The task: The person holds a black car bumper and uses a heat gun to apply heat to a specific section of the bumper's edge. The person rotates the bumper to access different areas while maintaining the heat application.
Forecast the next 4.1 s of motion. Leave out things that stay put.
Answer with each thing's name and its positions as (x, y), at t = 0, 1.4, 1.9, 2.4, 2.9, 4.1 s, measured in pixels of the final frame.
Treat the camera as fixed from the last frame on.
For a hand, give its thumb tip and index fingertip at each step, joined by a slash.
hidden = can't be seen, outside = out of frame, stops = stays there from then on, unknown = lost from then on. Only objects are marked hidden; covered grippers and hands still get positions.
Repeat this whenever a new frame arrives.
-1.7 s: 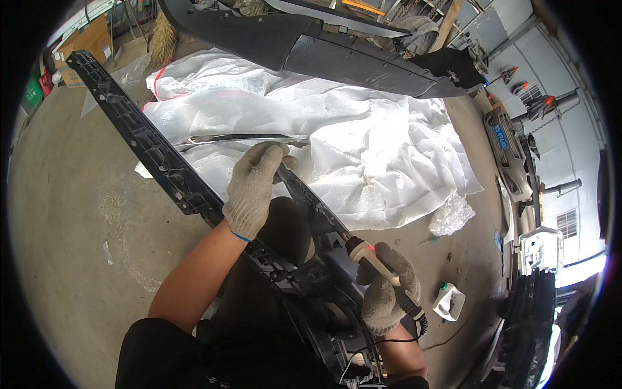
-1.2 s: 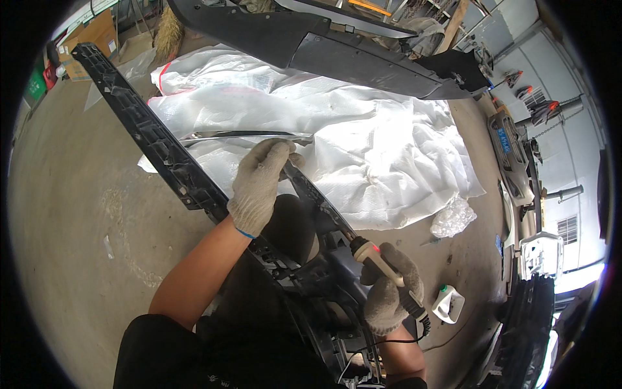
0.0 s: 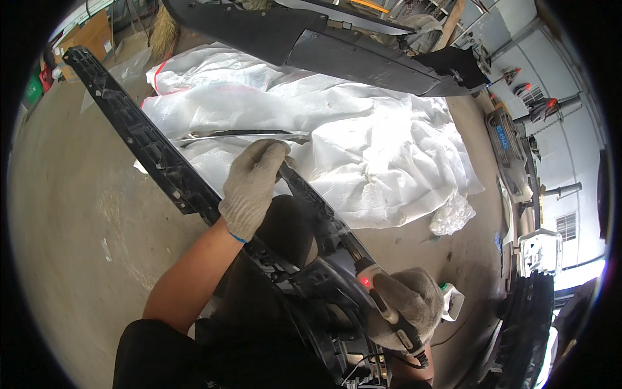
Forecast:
cream and black corded heating tool: (378, 293) (377, 281) (372, 275) (372, 274) (365, 279) (352, 280)
right hand: (366, 315)/(378, 279) (367, 305)/(384, 267) (365, 297)/(381, 262) (364, 294)/(382, 263) (359, 297)/(366, 264) (348, 300)/(353, 263)

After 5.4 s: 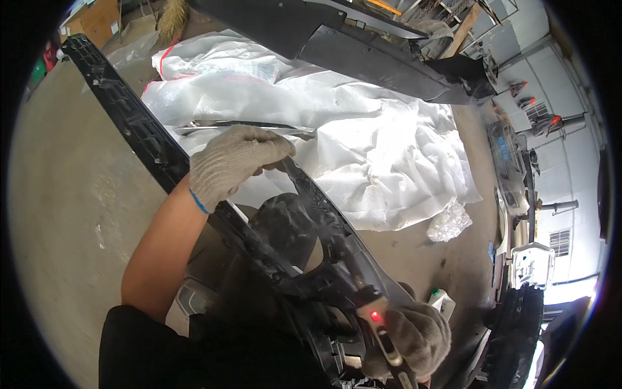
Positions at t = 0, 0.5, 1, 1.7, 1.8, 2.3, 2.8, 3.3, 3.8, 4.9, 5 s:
cream and black corded heating tool: (381, 331) (397, 283) (400, 263) (390, 255) (389, 255) (397, 244) (396, 243) (410, 247) (409, 253) (395, 244) (395, 244)
left hand: (290, 149)/(287, 156) (289, 147)/(297, 153) (282, 154)/(280, 154) (276, 146)/(272, 152) (275, 146)/(272, 153) (276, 149)/(273, 156) (274, 149)/(272, 158) (276, 148)/(272, 159) (278, 148)/(272, 157) stops
right hand: (365, 340)/(384, 310) (389, 307)/(409, 266) (418, 283)/(410, 248) (403, 274)/(398, 240) (403, 273)/(398, 239) (415, 252)/(403, 229) (417, 250)/(404, 227) (432, 253)/(416, 230) (429, 255)/(414, 236) (419, 247)/(408, 223) (419, 246)/(408, 224)

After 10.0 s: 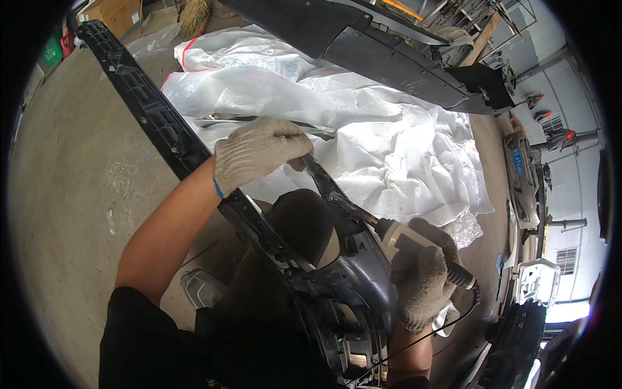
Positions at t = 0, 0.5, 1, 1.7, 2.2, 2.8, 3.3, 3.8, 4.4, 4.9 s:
cream and black corded heating tool: (409, 241) (418, 244) (409, 238) (408, 237) (407, 241) (413, 238) (410, 233) (415, 223) (430, 243) (420, 228)
right hand: (434, 248)/(420, 225) (441, 250)/(427, 228) (432, 246)/(418, 223) (431, 241)/(417, 220) (432, 245)/(418, 220) (436, 240)/(422, 220) (437, 232)/(421, 215) (440, 225)/(425, 208) (457, 241)/(438, 227) (442, 232)/(427, 219)

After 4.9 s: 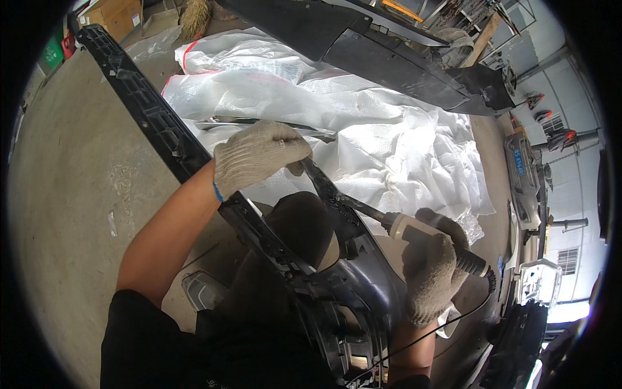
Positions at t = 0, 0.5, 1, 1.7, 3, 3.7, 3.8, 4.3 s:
cream and black corded heating tool: (419, 232) (435, 250) (425, 233) (440, 244) (445, 250) (424, 212) (428, 218) (448, 245)
right hand: (441, 237)/(426, 222) (458, 246)/(441, 235) (447, 230)/(432, 217) (463, 233)/(446, 227) (468, 239)/(449, 233) (443, 205)/(429, 195) (446, 208)/(433, 199) (468, 238)/(453, 225)

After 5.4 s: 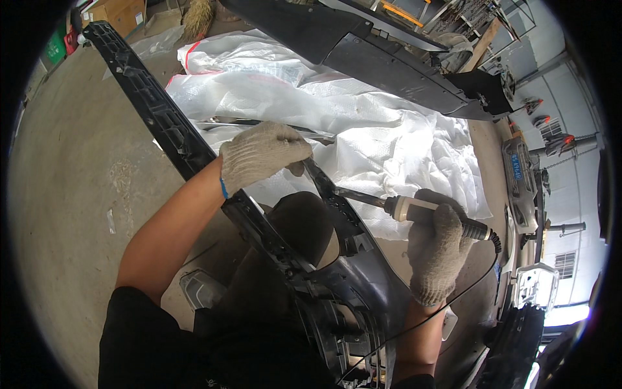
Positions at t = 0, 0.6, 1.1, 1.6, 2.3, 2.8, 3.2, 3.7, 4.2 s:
cream and black corded heating tool: (422, 212) (420, 207) (417, 206) (415, 207) (416, 214) (415, 213) (411, 214) stops
right hand: (447, 203)/(427, 197) (446, 198)/(426, 191) (445, 197)/(423, 191) (442, 197)/(422, 191) (440, 207)/(424, 196) (439, 209)/(424, 196) (435, 210)/(420, 196) stops

